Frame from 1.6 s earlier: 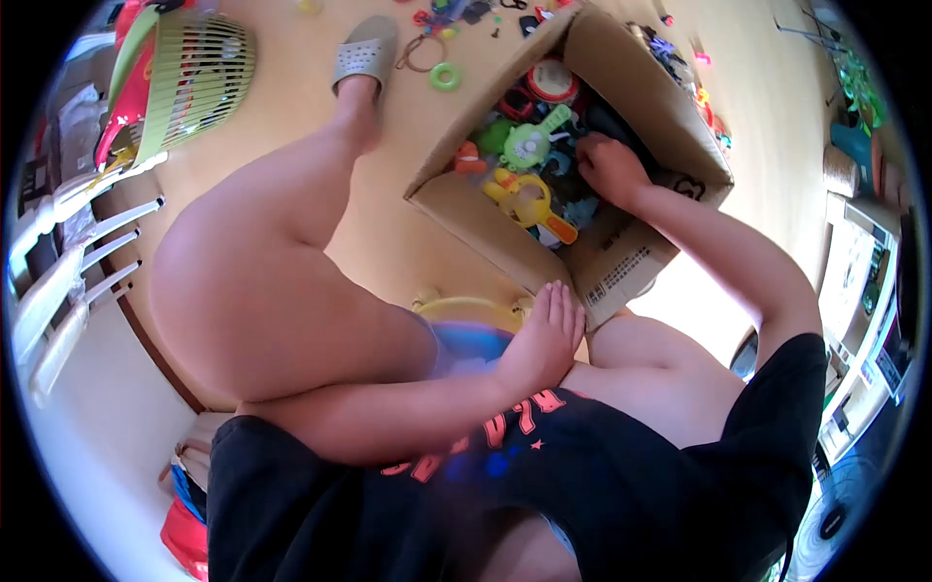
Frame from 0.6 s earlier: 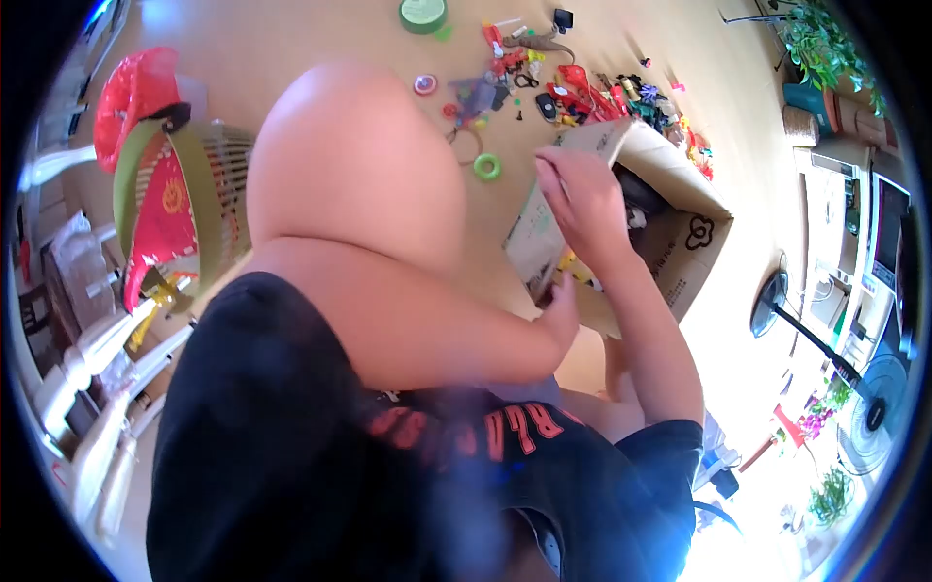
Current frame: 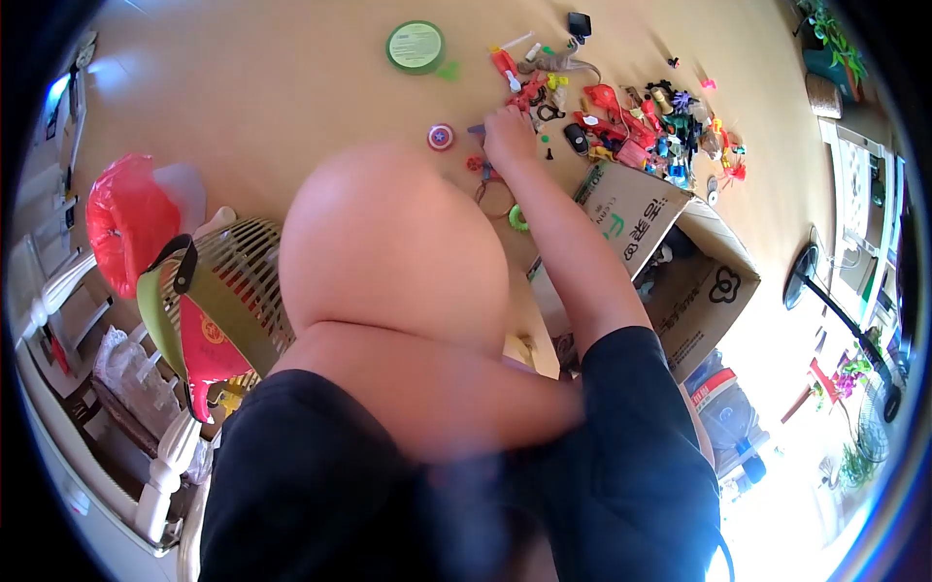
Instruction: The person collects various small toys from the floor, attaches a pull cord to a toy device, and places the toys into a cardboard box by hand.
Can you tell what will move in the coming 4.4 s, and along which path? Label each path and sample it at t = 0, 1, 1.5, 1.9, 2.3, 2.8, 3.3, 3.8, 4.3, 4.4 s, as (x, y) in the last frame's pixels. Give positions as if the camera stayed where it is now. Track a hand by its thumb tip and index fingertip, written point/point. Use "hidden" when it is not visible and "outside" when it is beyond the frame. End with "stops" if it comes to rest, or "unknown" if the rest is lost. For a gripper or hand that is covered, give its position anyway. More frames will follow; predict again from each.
cardboard box: (648, 269) (671, 300) (697, 355) (709, 371) (692, 346) (694, 341) (689, 334) (676, 314) stops
Spider-Man figure with yellow-tipped stick: (489, 143) (735, 345) (719, 334) (691, 281) (669, 274) (674, 263) stops
left hand: (497, 420)/(508, 397) (567, 377)/(566, 354) (718, 388)/(713, 357) (681, 307)/(677, 286) (658, 298)/(654, 279) (670, 282)/(662, 271) (670, 287)/(665, 277) (663, 290)/(649, 282) (761, 175)/(753, 168) (731, 97)/(722, 92)
right hand: (489, 131)/(489, 122) (741, 356)/(718, 337) (719, 340)/(706, 340) (761, 325)/(773, 311) (734, 319)/(742, 302) (730, 320)/(736, 305) (727, 318)/(732, 301) (716, 316)/(719, 300) (635, 392)/(637, 379) (621, 389)/(624, 376)

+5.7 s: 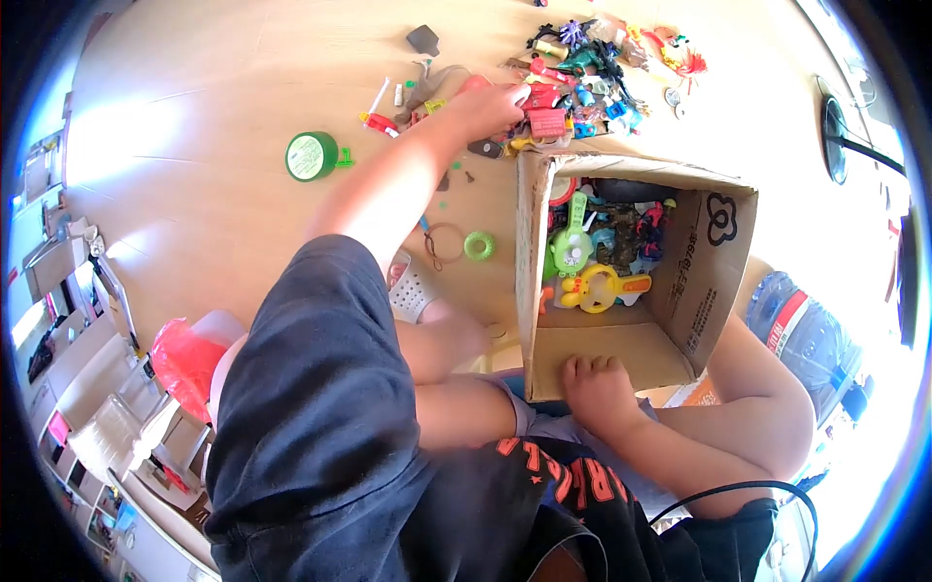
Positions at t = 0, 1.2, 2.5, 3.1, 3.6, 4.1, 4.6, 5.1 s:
cardboard box: (626, 269) (638, 286) (635, 296) stops
small red and blue action figure: (524, 99) (479, 128) (700, 479) (640, 344) (664, 301) (655, 282) stops
red pull-cord launcher toy: (502, 95) (502, 95) (502, 95) (502, 95) (502, 95) (502, 95) (502, 95) (471, 283)
left hand: (508, 126)/(515, 116) (475, 138)/(466, 146) (691, 496)/(684, 498) (614, 344)/(615, 335) (639, 303)/(646, 298) (643, 295)/(642, 282) (521, 294)/(534, 288) (496, 308)/(473, 301)
right hand: (578, 384)/(579, 367) (619, 409)/(614, 383) (731, 491)/(741, 455) (688, 325)/(697, 306) (742, 383)/(731, 365) (752, 384)/(743, 369) (675, 376)/(681, 352) (625, 441)/(623, 415)

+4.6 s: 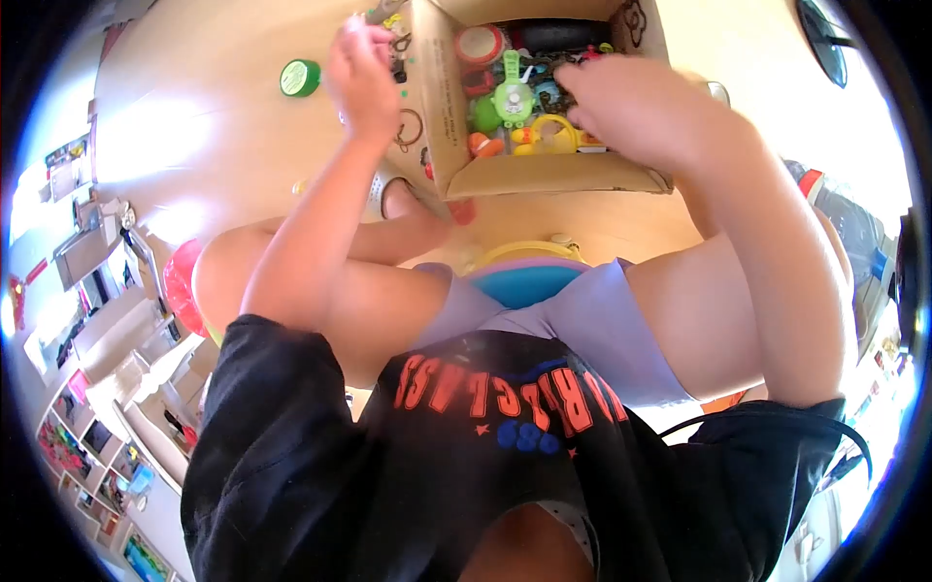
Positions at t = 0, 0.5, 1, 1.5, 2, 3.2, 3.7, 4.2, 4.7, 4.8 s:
red pull-cord launcher toy: (460, 208) (440, 178) (419, 157) (381, 139) (511, 18) (586, 110) (583, 113) (401, 27) (340, 7) (363, 6)
left hand: (363, 29)/(391, 41) (463, 186)/(442, 184) (445, 174)/(429, 173) (410, 121)/(367, 71) (444, 60)/(449, 1) (507, 102)/(556, 70) (531, 167)/(550, 80) (458, 67)/(505, 52) (433, 52)/(475, 31) (436, 58)/(476, 41)
right hand: (587, 114)/(589, 94) (569, 242)/(553, 198) (575, 230)/(575, 206) unknown

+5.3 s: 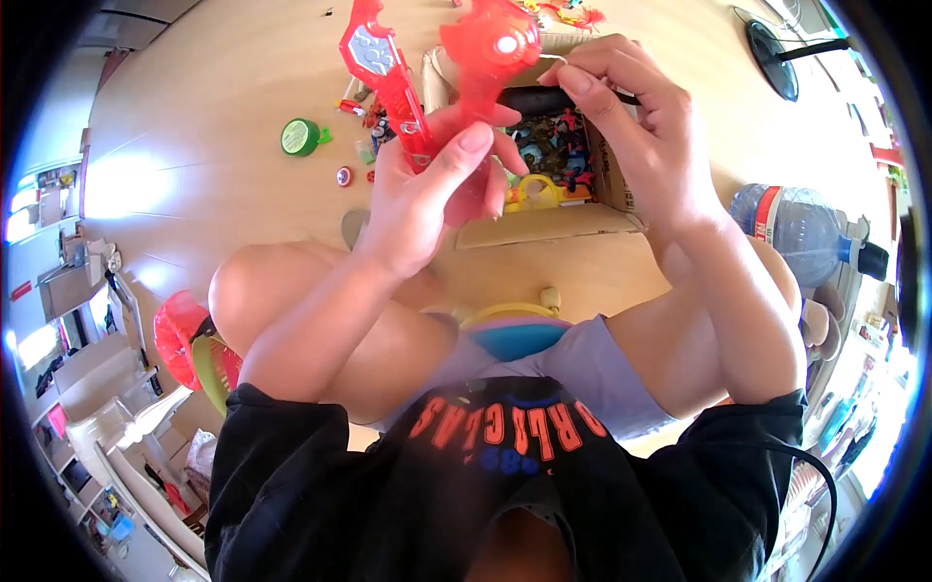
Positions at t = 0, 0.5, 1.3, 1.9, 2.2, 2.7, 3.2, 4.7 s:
red pull-cord launcher toy: (449, 84) (457, 98) (431, 118) (419, 106) (332, 106) (374, 119) (430, 136) (528, 176)
left hand: (477, 125)/(512, 115) (478, 150)/(510, 139) (455, 170)/(508, 163) (438, 158)/(484, 147) (344, 110)/(409, 86) (384, 124)/(439, 114) (441, 155)/(482, 160) (454, 217)/(595, 229)
right hand: (575, 85)/(563, 83) (555, 157)/(556, 154) (573, 133)/(565, 119) (557, 169)/(565, 168) (604, 137)/(575, 164) (693, 72)/(654, 103) (701, 90)/(678, 123) (721, 1)/(756, 67)

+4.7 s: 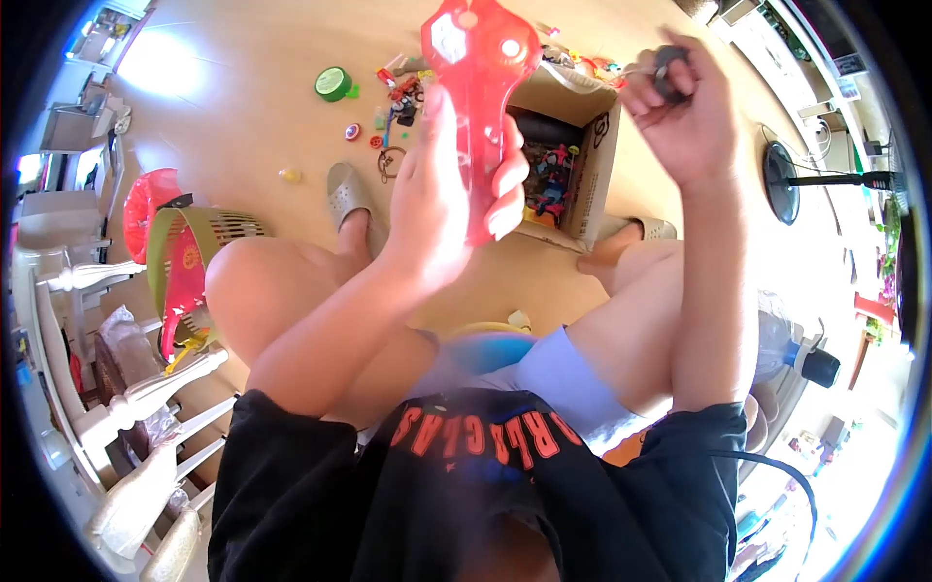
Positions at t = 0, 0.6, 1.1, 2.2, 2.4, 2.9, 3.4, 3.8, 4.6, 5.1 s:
red pull-cord launcher toy: (478, 95) (501, 173) (525, 191) (532, 221) (525, 218) (544, 225) (535, 219) (506, 203) (527, 215) (526, 209)
left hand: (416, 84)/(512, 139) (374, 210)/(528, 208) (398, 243)/(548, 268) (382, 271)/(541, 306) (385, 276)/(540, 304) (399, 265)/(546, 300) (382, 257)/(545, 299) (345, 249)/(531, 287) (374, 247)/(538, 289) (380, 244)/(542, 283)
right hand: (676, 32)/(697, 86) (581, 212)/(562, 211) (626, 240)/(619, 220) (642, 254)/(642, 211) (648, 272)/(662, 232) (652, 286)/(658, 230) (643, 263)/(648, 228) (636, 243)/(628, 193) (646, 253)/(654, 188) (638, 254)/(634, 212)

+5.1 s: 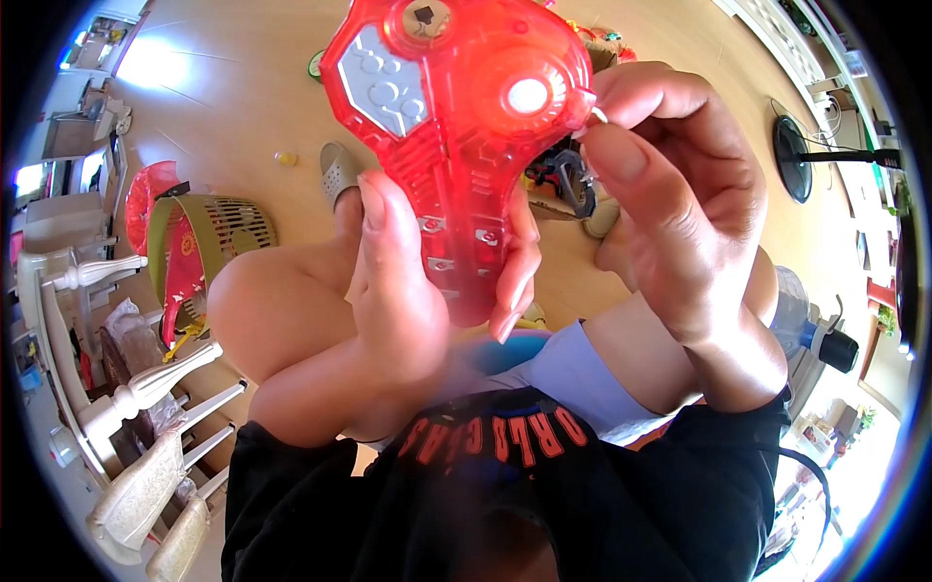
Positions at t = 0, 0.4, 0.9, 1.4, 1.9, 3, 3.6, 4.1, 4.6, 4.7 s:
red pull-cord launcher toy: (460, 113) (460, 112) (464, 118) (458, 118) (460, 122) (436, 161) (298, 56) (496, 98) (445, 26) (457, 33)
left hand: (297, 170)/(503, 217) (304, 165)/(502, 216) (316, 163)/(507, 217) (312, 163)/(500, 221) (317, 167)/(501, 226) (338, 186)/(472, 227) outside/(322, 1) (436, 111)/(462, 71) (441, 62)/(422, 53) (454, 74)/(427, 55)
right hand: (615, 163)/(602, 110) (627, 154)/(610, 112) (622, 147)/(619, 99) (611, 144)/(625, 81) (606, 139)/(624, 83) (619, 135)/(603, 151) (437, 44)/(421, 29) (475, 40)/(492, 50) (464, 34)/(442, 40) (470, 46)/(452, 41)

